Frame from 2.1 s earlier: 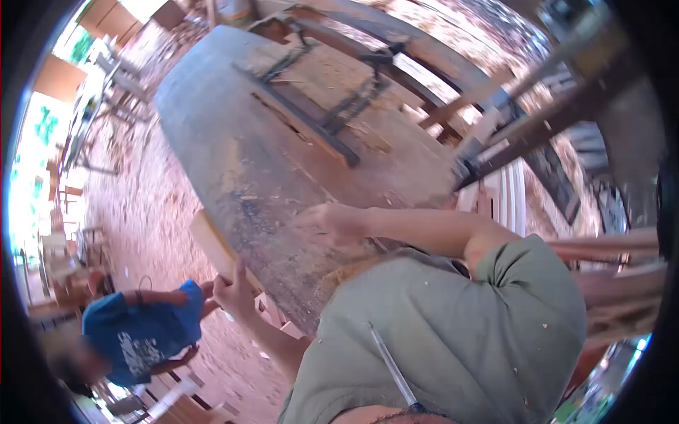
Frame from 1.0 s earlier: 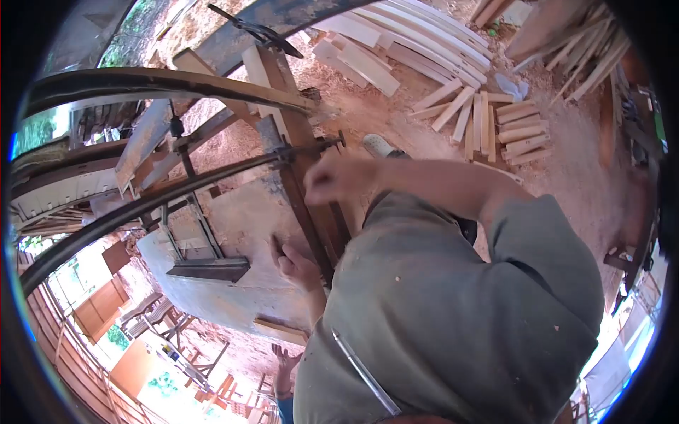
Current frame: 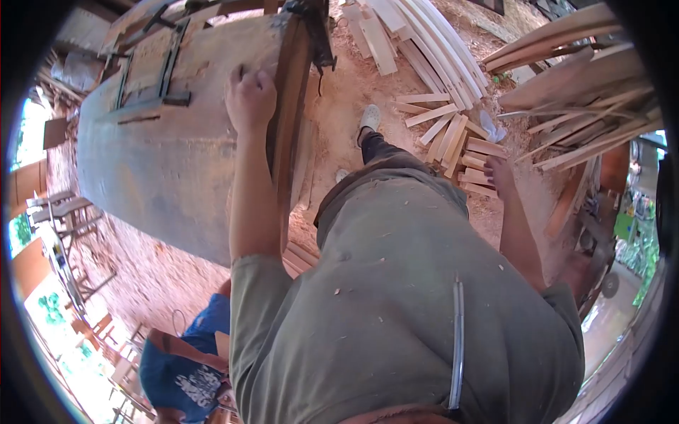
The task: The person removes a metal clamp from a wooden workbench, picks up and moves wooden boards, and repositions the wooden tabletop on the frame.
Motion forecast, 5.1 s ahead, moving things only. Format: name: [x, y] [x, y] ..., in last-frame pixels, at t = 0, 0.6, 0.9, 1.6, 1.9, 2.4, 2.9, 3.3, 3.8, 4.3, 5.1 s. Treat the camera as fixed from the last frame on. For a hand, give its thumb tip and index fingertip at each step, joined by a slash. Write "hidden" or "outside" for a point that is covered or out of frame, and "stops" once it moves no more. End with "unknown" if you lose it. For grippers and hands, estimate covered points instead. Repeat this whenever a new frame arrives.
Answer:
left hand: [258, 74]/[252, 76] [247, 73]/[245, 75] [247, 72]/[246, 73] [249, 72]/[243, 68] [250, 73]/[242, 70] [254, 14]/[242, 26] [265, 18]/[247, 27] [267, 18]/[265, 14] [262, 22]/[252, 31] [268, 19]/[259, 13] [259, 17]/[242, 23]
right hand: [487, 160]/[484, 162] [496, 217]/[496, 216] [481, 172]/[481, 178] [512, 413]/outside [505, 343]/[498, 337] [648, 157]/[607, 148] [384, 37]/[385, 43] [340, 20]/[346, 28] [343, 25]/[343, 24] [351, 49]/[356, 53] [466, 97]/[465, 103]

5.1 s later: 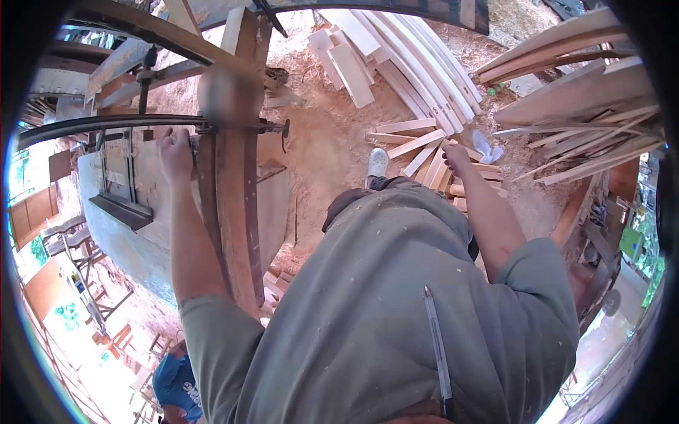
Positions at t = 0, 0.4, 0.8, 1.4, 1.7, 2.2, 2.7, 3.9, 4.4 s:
right hand: [439, 147]/[439, 153] [424, 151]/[424, 153] [435, 146]/[433, 150] [438, 148]/[435, 151] [437, 147]/[435, 150] [435, 146]/[432, 148] [434, 147]/[432, 150] [432, 148]/[431, 149] [432, 147]/[430, 145]

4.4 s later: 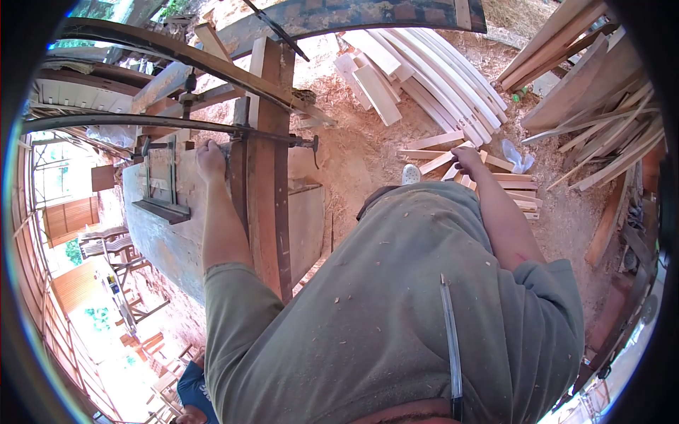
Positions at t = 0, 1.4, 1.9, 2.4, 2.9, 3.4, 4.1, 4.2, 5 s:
right hand: [451, 151]/[450, 150] [451, 148]/[450, 151] [451, 148]/[450, 151] [450, 150]/[450, 152] [451, 149]/[450, 152] [451, 151]/[450, 152] [443, 68]/[429, 63] [418, 15]/[374, 11] unknown

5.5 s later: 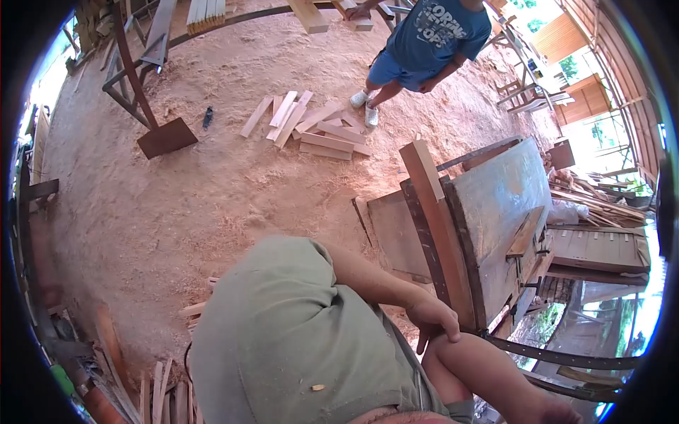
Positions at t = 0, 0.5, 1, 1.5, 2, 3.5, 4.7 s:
left hand: [450, 339]/[450, 352] [456, 332]/[444, 345] [441, 334]/[433, 342] [419, 330]/[420, 327] [411, 342]/[404, 337] [411, 344]/[405, 341] [407, 348]/[403, 349]

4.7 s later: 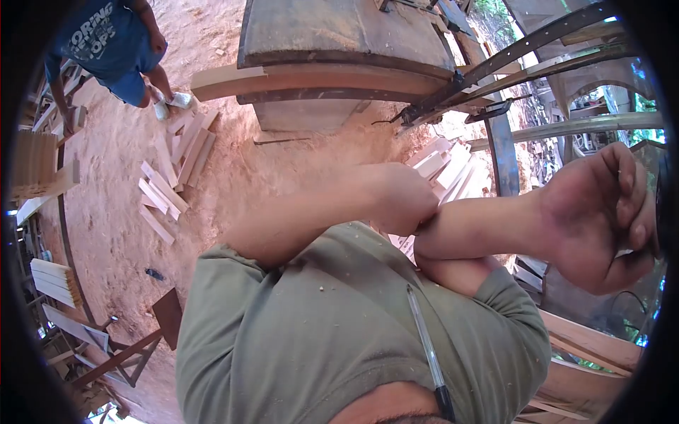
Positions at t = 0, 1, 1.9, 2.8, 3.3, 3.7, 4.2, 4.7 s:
left hand: [406, 222]/[407, 222] [245, 206]/[238, 208] [272, 154]/[272, 159] [313, 147]/[309, 147] [318, 169]/[313, 177] [310, 204]/[305, 212] [289, 198]/[290, 207] [318, 153]/[310, 161]
right hand: [643, 259]/[645, 249] [404, 220]/[404, 220] [436, 216]/[433, 215] [430, 187]/[425, 189] [428, 171]/[425, 173] [528, 46]/[528, 47] [521, 35]/[518, 33] [524, 36]/[521, 31]

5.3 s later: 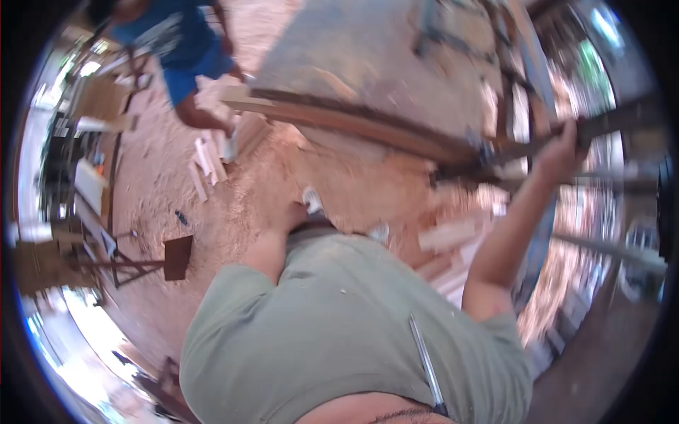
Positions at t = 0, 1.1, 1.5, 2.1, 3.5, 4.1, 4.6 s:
long metal bar clamp with holes: [562, 136] [562, 136] [562, 136] [562, 136] [503, 148] [531, 145] [536, 158]
left hand: [310, 209]/[306, 211] [402, 172]/[401, 175] [417, 165]/[417, 162] [423, 164]/[423, 159] [520, 162]/[517, 162] [504, 134]/[491, 160] [468, 203]/[469, 219]
right hand: [565, 123]/[572, 118] [573, 127]/[568, 128] [578, 127]/[572, 123] [443, 215]/[444, 214] [401, 196]/[405, 194] [414, 268]/[408, 264] [553, 264]/[577, 240]

